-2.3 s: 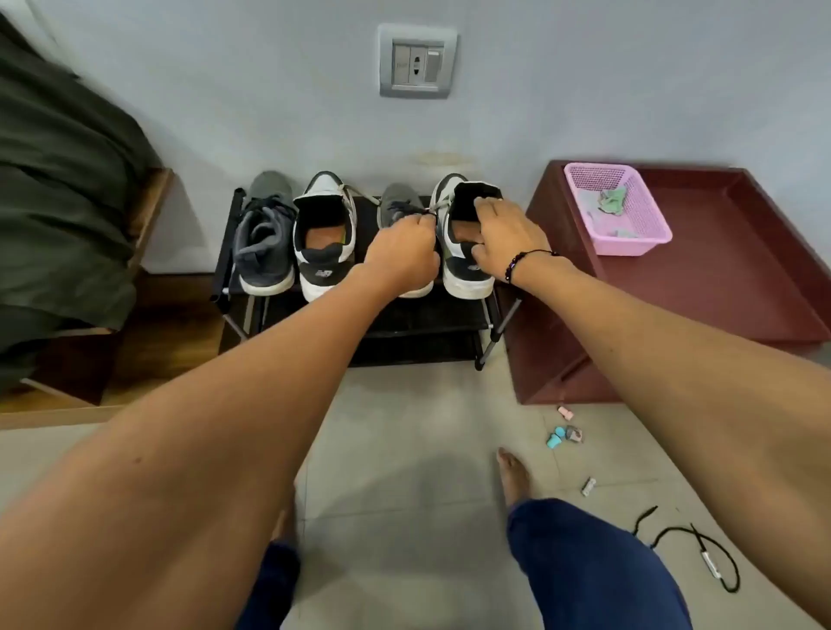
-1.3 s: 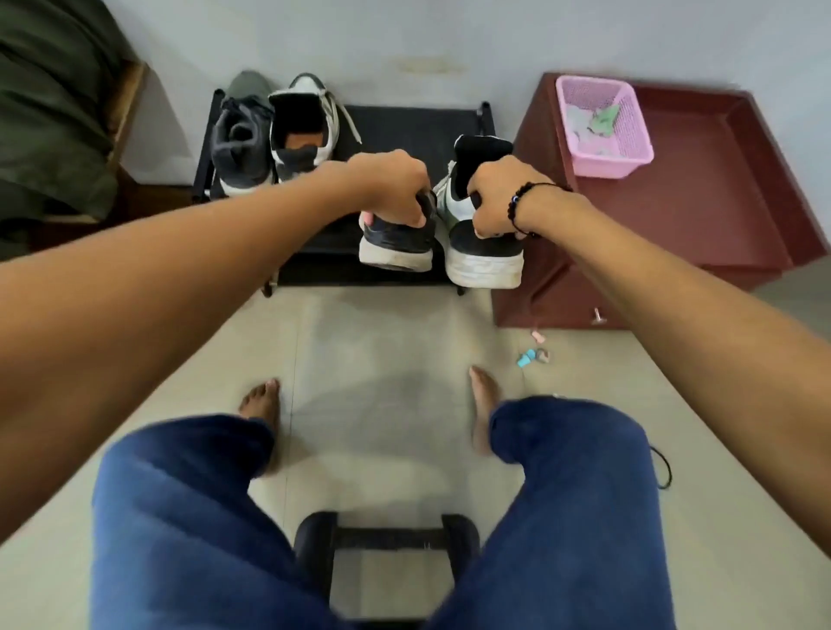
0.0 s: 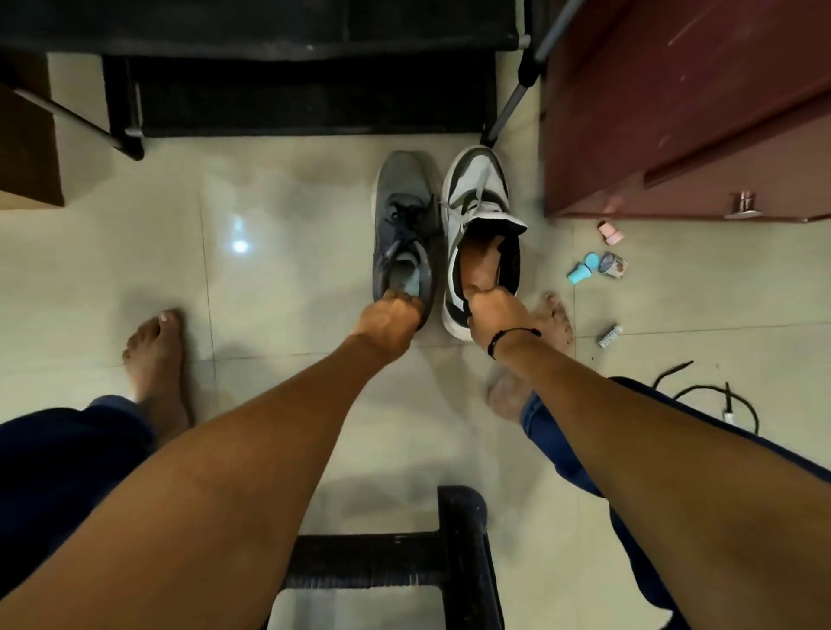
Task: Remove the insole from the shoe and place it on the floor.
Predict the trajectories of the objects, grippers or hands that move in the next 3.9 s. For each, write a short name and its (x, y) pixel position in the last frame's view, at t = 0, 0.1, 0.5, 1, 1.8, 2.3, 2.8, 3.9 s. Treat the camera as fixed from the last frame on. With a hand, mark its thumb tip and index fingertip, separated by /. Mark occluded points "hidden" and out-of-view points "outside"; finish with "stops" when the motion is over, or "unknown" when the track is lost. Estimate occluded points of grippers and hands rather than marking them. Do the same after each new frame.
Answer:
grey sneaker: outside outside outside outside outside hidden outside (223, 243)
white and black sneaker: outside outside outside outside outside hidden (75, 428) (320, 224)
left hand: (404, 319)/(412, 300) (407, 329)/(410, 310) (364, 296)/(366, 263) unknown
right hand: (482, 312)/(474, 295) (482, 317)/(470, 307) (420, 279)/(413, 266) unknown

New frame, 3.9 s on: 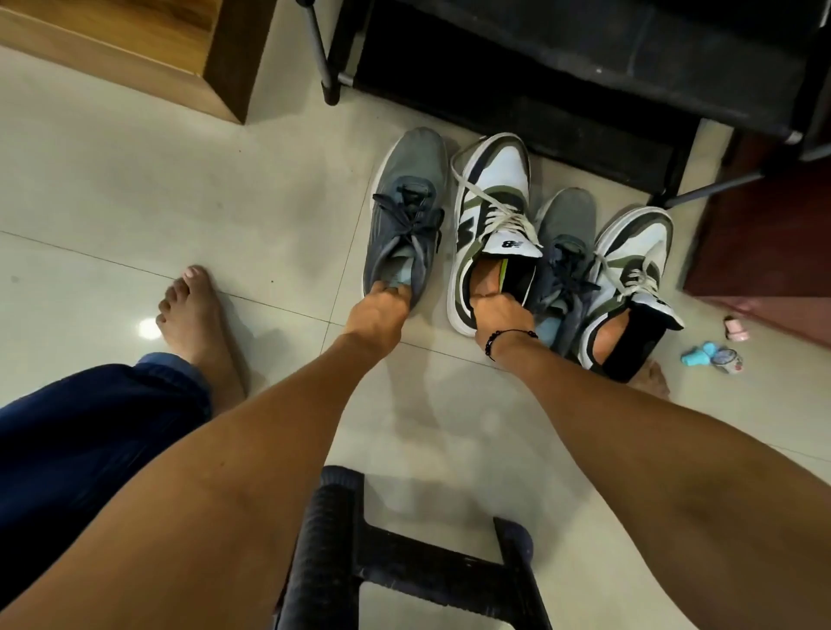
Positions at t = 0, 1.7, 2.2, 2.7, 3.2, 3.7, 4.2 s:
grey sneaker: (406, 218) (394, 222) (406, 221) (418, 220) (417, 219) (420, 220) (423, 222)
pale blue insole: (399, 270) hidden hidden hidden (396, 296) (410, 299) (412, 318)
left hand: (387, 311)/(398, 283) (189, 285)/(179, 271) unknown
right hand: (495, 316)/(475, 306) (391, 311)/(395, 302) unknown

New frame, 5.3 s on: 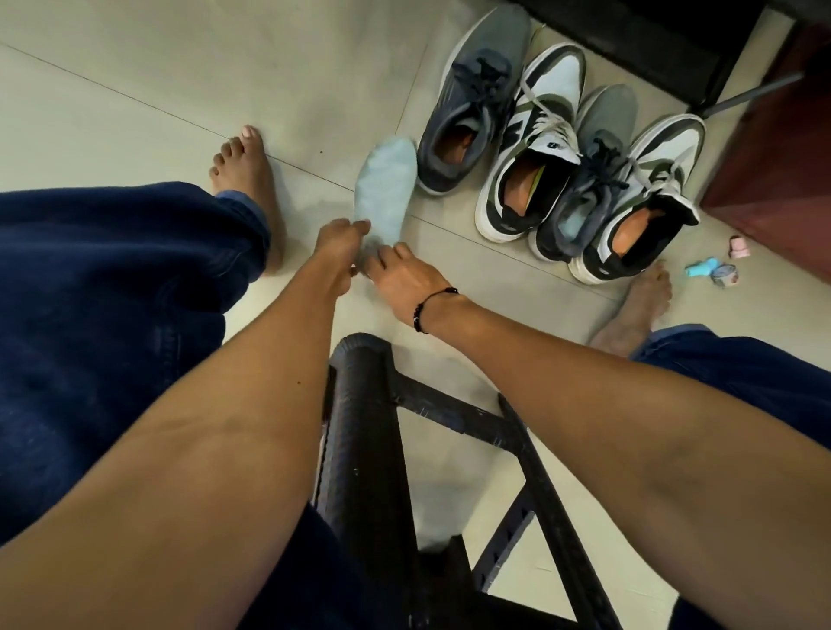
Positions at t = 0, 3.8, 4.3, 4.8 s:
white and black sneaker: (532, 143) (542, 125) (542, 127) (540, 142)
orange insole: (521, 186) (537, 177) (556, 197) (510, 308)
left hand: (367, 225)/(370, 227) (509, 178)/(527, 185) (501, 181)/(533, 193) (435, 260)/(479, 284)
right hand: (394, 268)/(364, 236) (528, 182)/(530, 184) (545, 243)/(547, 242) (510, 363)/(513, 367)

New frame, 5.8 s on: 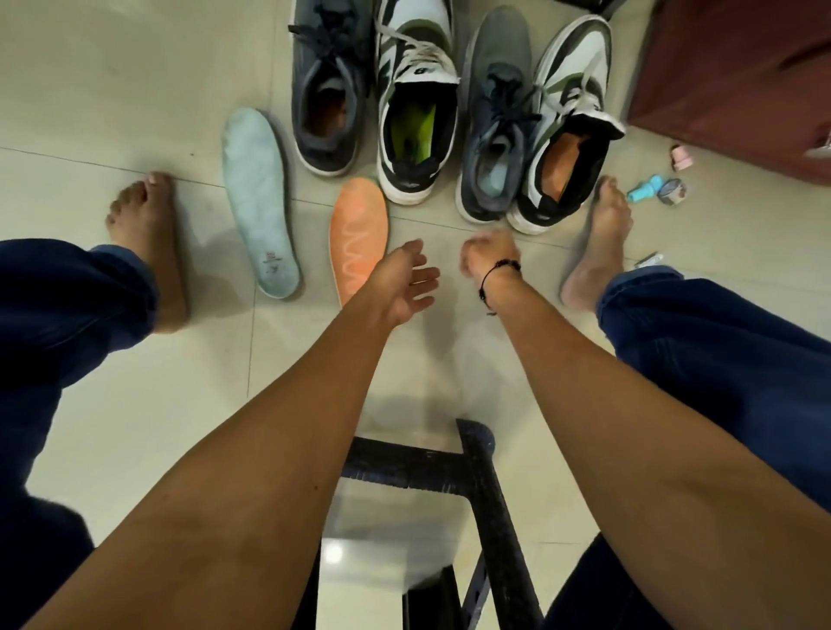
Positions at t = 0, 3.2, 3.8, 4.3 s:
grey sneaker: (495, 117) hidden hidden (509, 89)
pale blue insole: (493, 169) (515, 159) (512, 157) (520, 200)
right hand: (466, 248)/(455, 251) (520, 215)/(512, 199) (516, 221)/(502, 207) (527, 281)/(524, 274)

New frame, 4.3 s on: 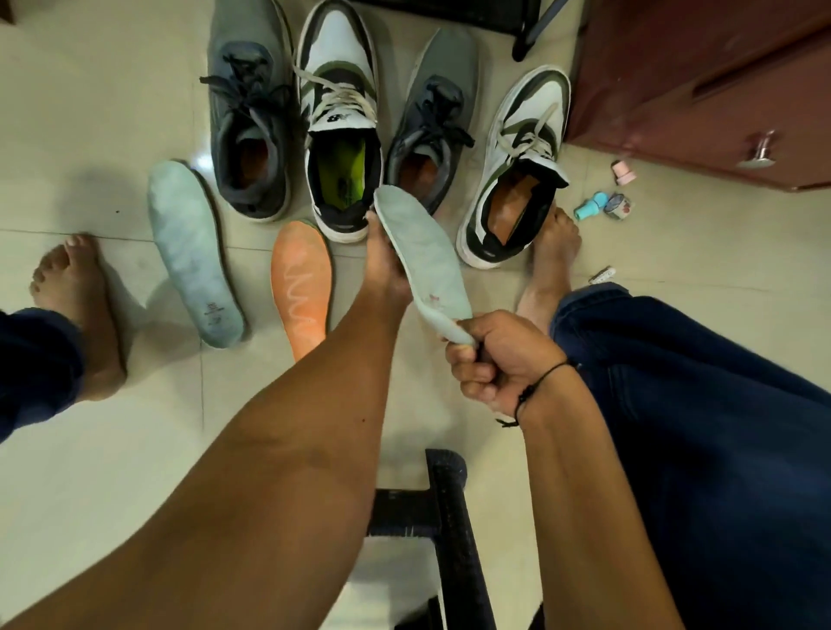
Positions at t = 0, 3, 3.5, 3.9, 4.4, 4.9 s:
grey sneaker: (432, 126) (421, 147) stops
white and black sneaker: (518, 166) (506, 142) (508, 132) (508, 137) (502, 162) (502, 162)
pale blue insole: (423, 262) (376, 286) stops
orange insole: (510, 208) (488, 192) (501, 208) (501, 246) (447, 370) (451, 337)
left hand: (371, 219)/(415, 226) (489, 180)/(518, 217) (498, 170)/(514, 198) (487, 175)/(508, 204) (440, 362)/(440, 388) (435, 387)/(436, 406)
right hand: (451, 334)/(443, 331) (495, 204)/(491, 194) (515, 185)/(507, 186) (514, 302)/(517, 289) (477, 413)/(464, 410) (489, 430)/(488, 436)

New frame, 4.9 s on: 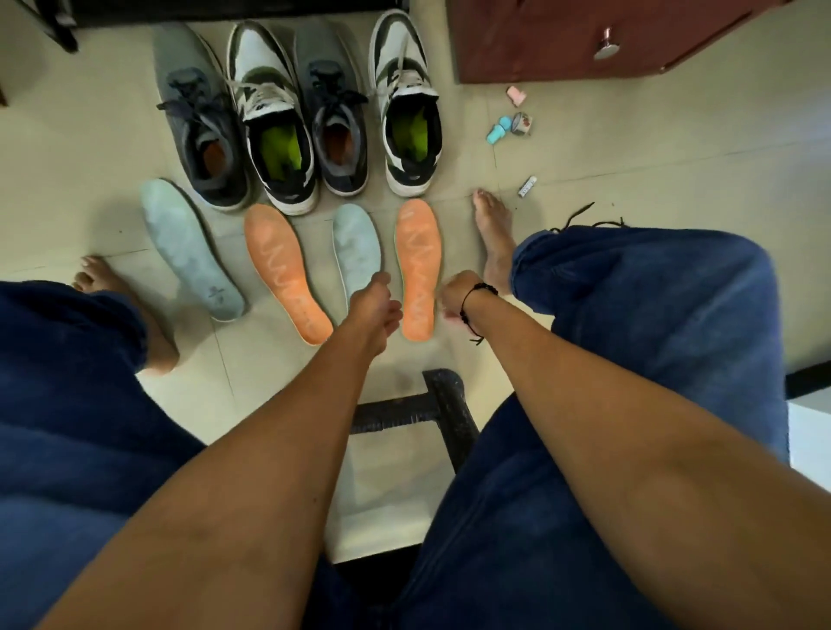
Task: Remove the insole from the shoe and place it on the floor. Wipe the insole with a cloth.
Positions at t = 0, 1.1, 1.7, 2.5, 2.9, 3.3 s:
small pale cloth: (0, 0) (0, 0) (0, 0) outside outside (315, 207)
left hand: (389, 276)/(396, 293) outside outside outside outside (213, 307)/(231, 324)
right hand: (440, 299)/(438, 300) outside outside outside outside (234, 298)/(207, 280)

